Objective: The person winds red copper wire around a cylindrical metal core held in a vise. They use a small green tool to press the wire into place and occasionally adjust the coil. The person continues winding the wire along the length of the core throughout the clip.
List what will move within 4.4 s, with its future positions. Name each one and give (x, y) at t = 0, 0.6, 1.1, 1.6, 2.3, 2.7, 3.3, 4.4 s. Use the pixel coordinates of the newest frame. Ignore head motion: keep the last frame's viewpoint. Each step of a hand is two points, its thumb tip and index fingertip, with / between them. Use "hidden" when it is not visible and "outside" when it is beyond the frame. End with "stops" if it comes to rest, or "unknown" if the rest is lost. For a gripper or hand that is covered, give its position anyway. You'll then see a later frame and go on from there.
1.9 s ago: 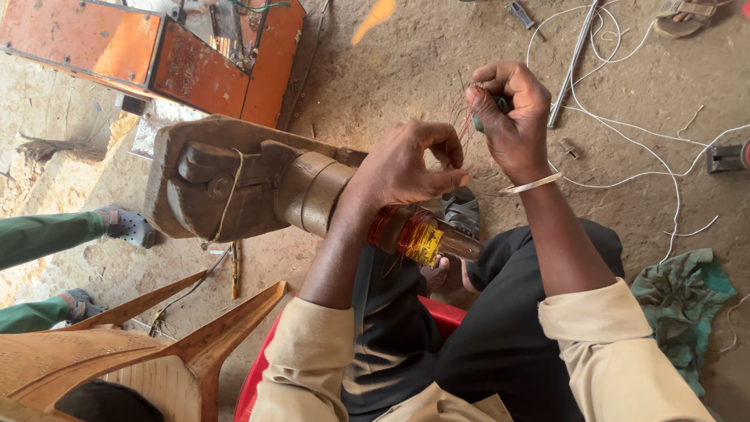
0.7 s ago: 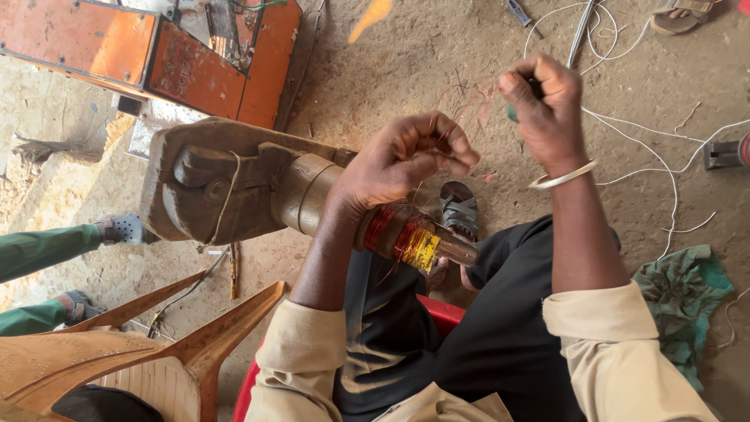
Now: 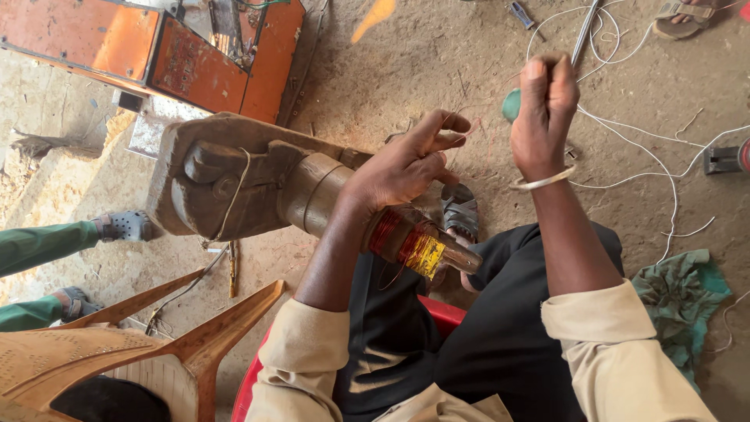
small green pad tool: (513, 105) (537, 130) (509, 136) (523, 104) (604, 86) (649, 84) (696, 101) (694, 93)
red copper wire: (475, 123) (439, 126) (452, 129) (450, 120) (420, 205) (416, 210) stops
left hand: (441, 158)/(467, 122) (410, 122)/(362, 30) (415, 124)/(364, 30) (392, 105)/(389, 39) (366, 96)/(350, 28) (333, 95)/(313, 42) (295, 93)/(283, 53) (309, 90)/(281, 48)
right hand: (533, 60)/(522, 80) (502, 153)/(503, 147) (477, 149)/(480, 145) (491, 101)/(500, 108) (664, 52)/(634, 71) (722, 56)/(689, 64) outside/(736, 81) outside

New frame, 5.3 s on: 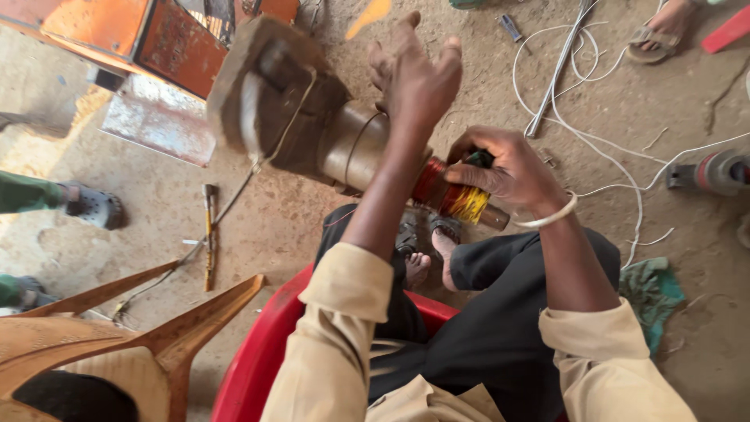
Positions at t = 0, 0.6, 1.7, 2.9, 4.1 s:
wooden coil winding form: (346, 138) (375, 141) (371, 133) (344, 123) (423, 114)
small green pad tool: (478, 159) (507, 149) (479, 70) (449, 185) (529, 156)
red copper wire: (436, 185) (468, 165) (476, 134) (442, 115) (500, 117)
left hand: (450, 49)/(410, 19) (485, 188)/(461, 108) (464, 146)/(469, 109) (441, 152)/(438, 83) (478, 113)/(501, 72)
right hand: (445, 179)/(453, 163) (471, 144)/(480, 135) (460, 78)/(462, 63) (437, 176)/(440, 180) (539, 158)/(527, 137)

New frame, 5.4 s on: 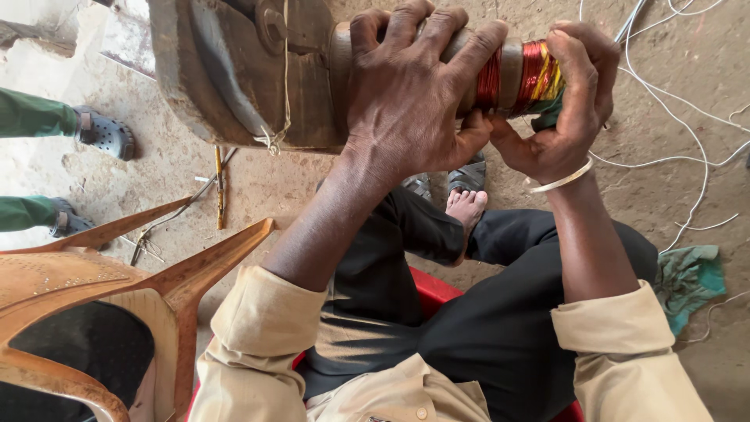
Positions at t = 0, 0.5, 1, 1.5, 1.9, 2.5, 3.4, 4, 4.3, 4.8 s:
wooden coil winding form: (352, 73) (345, 89) (341, 87) stops
left hand: (476, 119)/(494, 20) (473, 117)/(471, 30) stops
right hand: (479, 118)/(555, 37) (471, 115)/(548, 34) (466, 121)/(542, 35) stops

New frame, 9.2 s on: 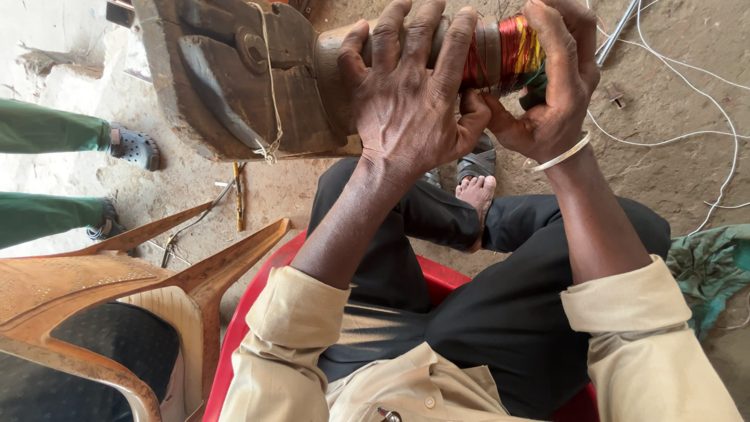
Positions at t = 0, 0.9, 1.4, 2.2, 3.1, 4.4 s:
small green pad tool: (533, 88) (531, 90) (532, 90) (532, 91) (589, 47) (483, 180)
red copper wire: (473, 62) (470, 62) (471, 62) (472, 63) (482, 68) (465, 38)
left hand: (467, 93)/(460, 6) (464, 94)/(456, 6) (463, 94)/(458, 7) (468, 94)/(459, 8) (474, 98)/(493, 21) (451, 78)/(438, 0)
right hand: (469, 97)/(534, 8) (467, 92)/(527, 8) (468, 93)/(529, 7) (469, 94)/(529, 10) (607, 31)/outside (484, 151)/(473, 144)

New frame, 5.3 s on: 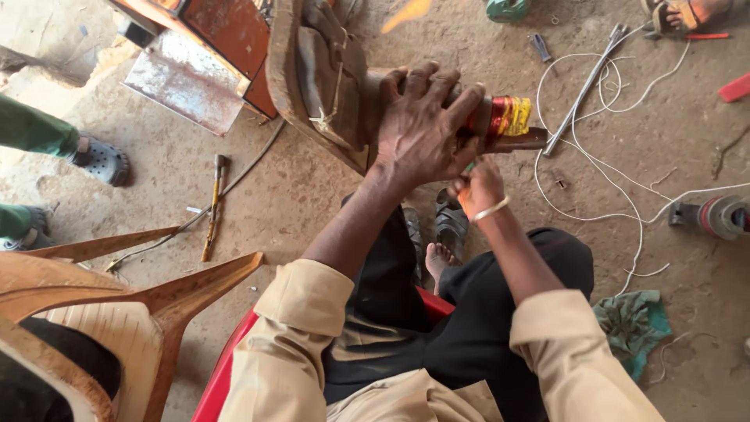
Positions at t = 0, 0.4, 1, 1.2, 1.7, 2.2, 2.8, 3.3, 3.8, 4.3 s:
wooden coil winding form: (387, 105) (388, 104) (395, 119) (381, 118) (388, 109) (391, 98) (382, 100) (394, 122) (400, 104) (384, 114)
small green pad tool: (470, 169) (468, 191) (480, 50) (479, 63) (478, 94) (456, 216) (438, 250) (453, 231) (469, 211) hidden
red copper wire: (475, 117) (483, 113) (474, 142) (474, 144) (470, 134) (476, 114) (461, 115) (478, 148) (477, 122) (469, 129)
left hand: (471, 145)/(476, 85) (480, 140)/(481, 79) (457, 141)/(473, 96) (447, 142)/(457, 99) (456, 130)/(457, 88) (455, 115)/(453, 77) (447, 115)/(443, 83) (454, 139)/(459, 101) (462, 117)/(462, 87) (453, 126)/(447, 90)
right hand: (470, 144)/(463, 141) (476, 195)/(469, 200) (520, 44)/(512, 38) (477, 141)/(475, 136) (523, 106)/(516, 94) (512, 217)/(505, 207) (460, 259)/(462, 252) (476, 137)/(482, 138) (501, 208)/(485, 194) (452, 228)/(452, 224)

